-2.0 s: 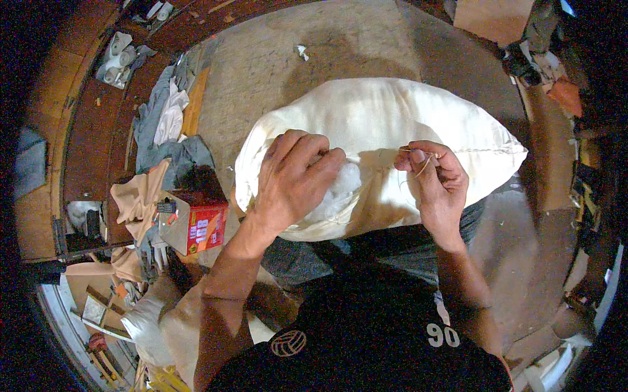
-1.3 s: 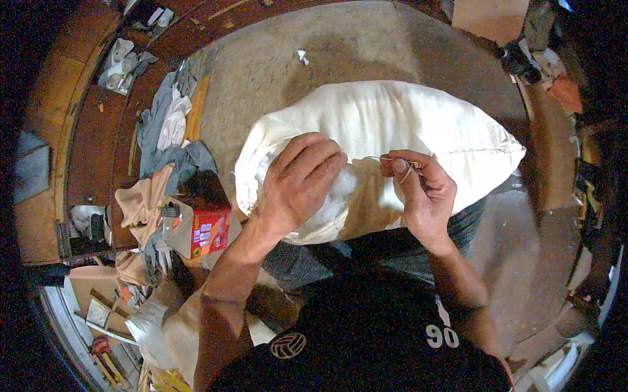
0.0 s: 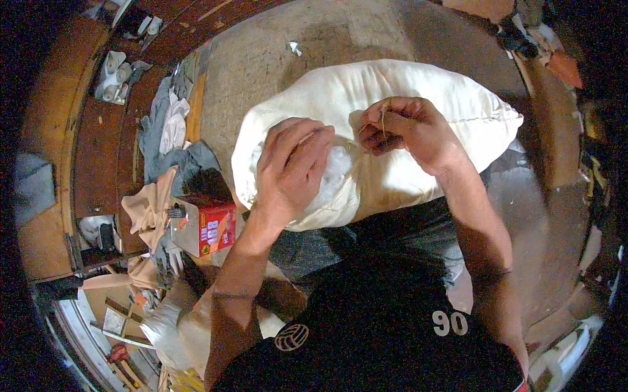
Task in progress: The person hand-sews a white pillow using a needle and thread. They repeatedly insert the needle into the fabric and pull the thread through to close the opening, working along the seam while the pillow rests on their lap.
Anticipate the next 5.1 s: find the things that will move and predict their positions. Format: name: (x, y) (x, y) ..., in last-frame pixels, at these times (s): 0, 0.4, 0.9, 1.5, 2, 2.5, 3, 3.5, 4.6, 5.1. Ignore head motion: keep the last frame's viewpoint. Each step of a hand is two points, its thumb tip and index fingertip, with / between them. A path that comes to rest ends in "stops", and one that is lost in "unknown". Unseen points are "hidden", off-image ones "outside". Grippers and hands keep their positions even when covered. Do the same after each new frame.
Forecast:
sewing needle with thread: (359, 133) (371, 136) (367, 141) (357, 162) (356, 161) (357, 160) (358, 161) (372, 232) (279, 288) (352, 231)
left hand: (323, 153)/(329, 141) (339, 184)/(338, 172) (379, 258)/(382, 247) (344, 180)/(339, 174) (343, 180)/(340, 174) (342, 174)/(340, 168) (344, 179)/(352, 172) (363, 263)/(368, 260) (273, 293)/(274, 288) (341, 235)/(327, 229)
right hand: (373, 113)/(366, 123) (384, 109)/(375, 120) (378, 112)/(371, 124) (372, 127)/(367, 137) (367, 129)/(364, 140) (367, 132)/(365, 141) (363, 136)/(358, 146) (369, 121)/(356, 126) (341, 263)/(327, 248) (375, 239)/(365, 235)

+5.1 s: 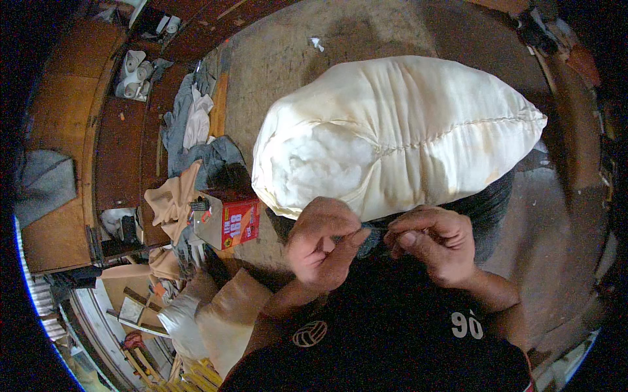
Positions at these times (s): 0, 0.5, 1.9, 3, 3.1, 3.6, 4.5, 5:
sewing needle with thread: (377, 228) (418, 159) (377, 130) (373, 128) (375, 127) (376, 131) (374, 159) (375, 159)
left hand: (366, 232)/(352, 226) (367, 169)/(359, 152) (346, 133)/(343, 132) (339, 132)/(339, 132) (338, 133)/(338, 133) (342, 133)/(340, 133) (363, 187)/(360, 180) (360, 183)/(359, 177)
right hand: (400, 237)/(390, 233) (440, 165)/(433, 160) (401, 134)/(397, 130) (398, 129)/(394, 128) (397, 124)/(395, 124) (389, 114)/(387, 123) (379, 126)/(383, 146) (381, 134)/(384, 149)

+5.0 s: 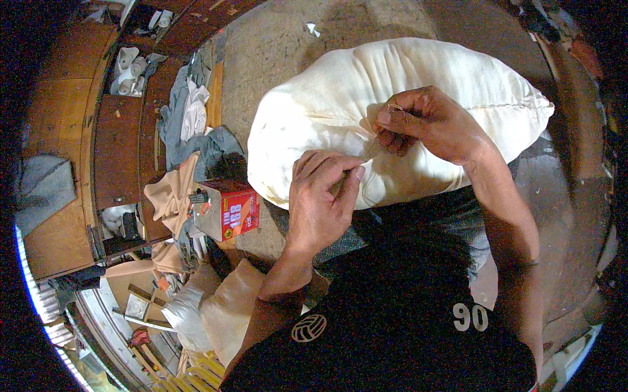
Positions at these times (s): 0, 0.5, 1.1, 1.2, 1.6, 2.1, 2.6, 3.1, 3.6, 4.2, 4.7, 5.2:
left hand: (358, 171)/(356, 164) (358, 165)/(358, 159) (364, 157)/(363, 151) (365, 157)/(364, 150) (371, 154)/(366, 149) (360, 172)/(355, 164) (362, 169)/(359, 163) (359, 167)/(358, 160) (359, 166)/(357, 161) (358, 162)/(357, 159) (360, 165)/(364, 156) (367, 180)/(374, 172)
right hand: (378, 119)/(382, 134) (378, 117)/(380, 135) (381, 114)/(380, 129) (382, 114)/(380, 129) (386, 111)/(382, 127) (391, 102)/(384, 118) (391, 106)/(383, 121) (385, 115)/(376, 130) (382, 120)/(377, 135) (383, 118)/(379, 136) (377, 116)/(375, 133) (375, 120)/(372, 127)

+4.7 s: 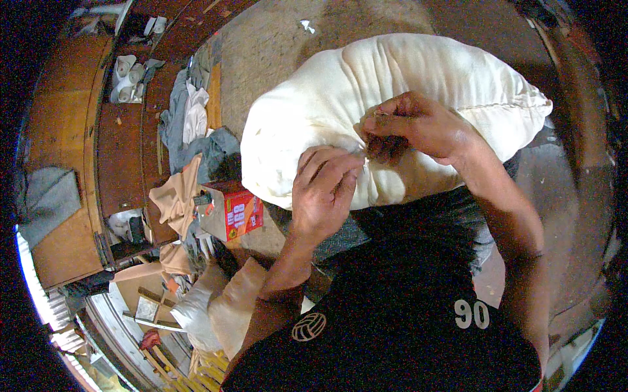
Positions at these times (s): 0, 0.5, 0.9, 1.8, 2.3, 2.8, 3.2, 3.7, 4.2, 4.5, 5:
white stuffed pillow: (391, 121) (391, 121) (383, 127) stops
sewing needle with thread: (364, 149) (363, 157) (332, 218) (317, 283) (309, 270) (372, 230) (390, 136) (374, 131) (357, 119) (353, 119) (348, 121)
left hand: (352, 169)/(355, 161) (359, 184)/(365, 176) (324, 243)/(321, 243) (315, 290)/(313, 291) (293, 264)/(295, 261) (353, 229)/(342, 224) (335, 164)/(335, 149) (322, 119)/(324, 126) (309, 131)/(312, 138) (308, 133)/(311, 140) (306, 135)/(309, 139)
right hand: (365, 121)/(365, 138) (364, 125)/(362, 131) (375, 130)/(363, 128) (360, 235)/(356, 228) (402, 244)/(394, 228) (395, 245)/(388, 235) (424, 165)/(419, 154) (400, 146)/(394, 134) (389, 130)/(378, 122) (386, 131)/(374, 121) (373, 112)/(364, 113)

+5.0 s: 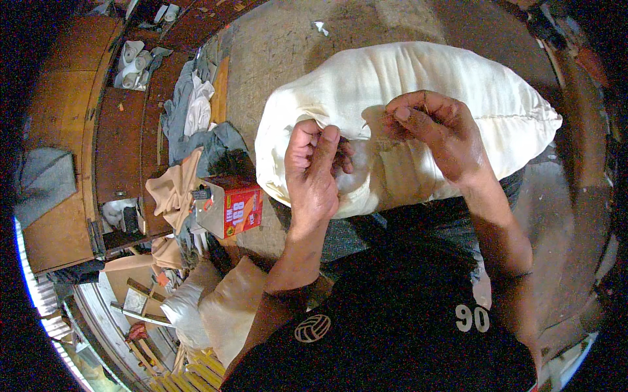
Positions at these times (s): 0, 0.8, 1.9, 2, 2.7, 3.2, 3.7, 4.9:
sewing needle with thread: (374, 119) (372, 132) (365, 157) (366, 157) (369, 159) (373, 163) (380, 208) (321, 288)
left hand: (329, 129)/(332, 133) (347, 151)/(342, 152) (352, 181)/(348, 176) (352, 181)/(349, 176) (354, 173)/(351, 169) (354, 191)/(370, 177) (372, 229)/(380, 226) (313, 293)/(319, 292)
right hand: (400, 111)/(389, 112) (390, 100)/(380, 111) (378, 133)/(378, 142) (378, 132)/(378, 142) (378, 137)/(377, 146) (375, 135)/(372, 145) (371, 135)/(369, 132) (358, 239)/(348, 227)

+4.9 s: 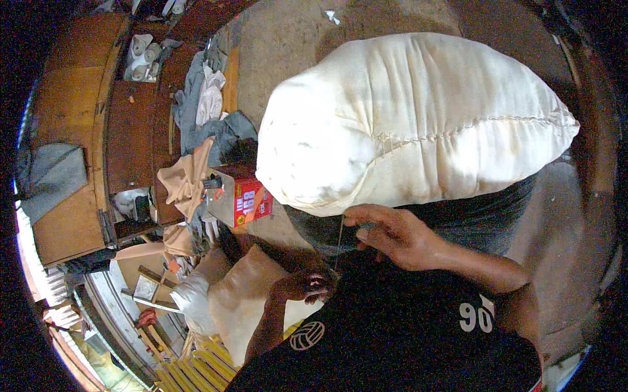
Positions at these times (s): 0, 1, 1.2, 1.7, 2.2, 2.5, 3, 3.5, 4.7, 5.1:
white stuffed pillow: (407, 124) (405, 124) (402, 118) (400, 124) (406, 124) (415, 99) (439, 108) (439, 108) (426, 111) (424, 114)
sewing needle with thread: (329, 281) (342, 207) (295, 182) (216, 214) (267, 207) (279, 212) (311, 224) (334, 280) (502, 116) (516, 112)
left hand: (321, 286)/(326, 286) (336, 204)/(349, 179) (275, 203)/(286, 181) (176, 222)/(190, 231) (248, 195)/(255, 194) (290, 158)/(296, 152) (269, 284)/(286, 270) (266, 295)/(277, 285) (273, 168)/(268, 156) (269, 180)/(264, 171)
right hand: (362, 239)/(352, 226) (490, 125)/(483, 103) (503, 113)/(500, 99) (493, 118)/(490, 105) (536, 104)/(535, 98) (577, 61)/(573, 56) (486, 228)/(484, 209) (402, 279)/(391, 270) (497, 109)/(492, 97) (509, 107)/(502, 93)

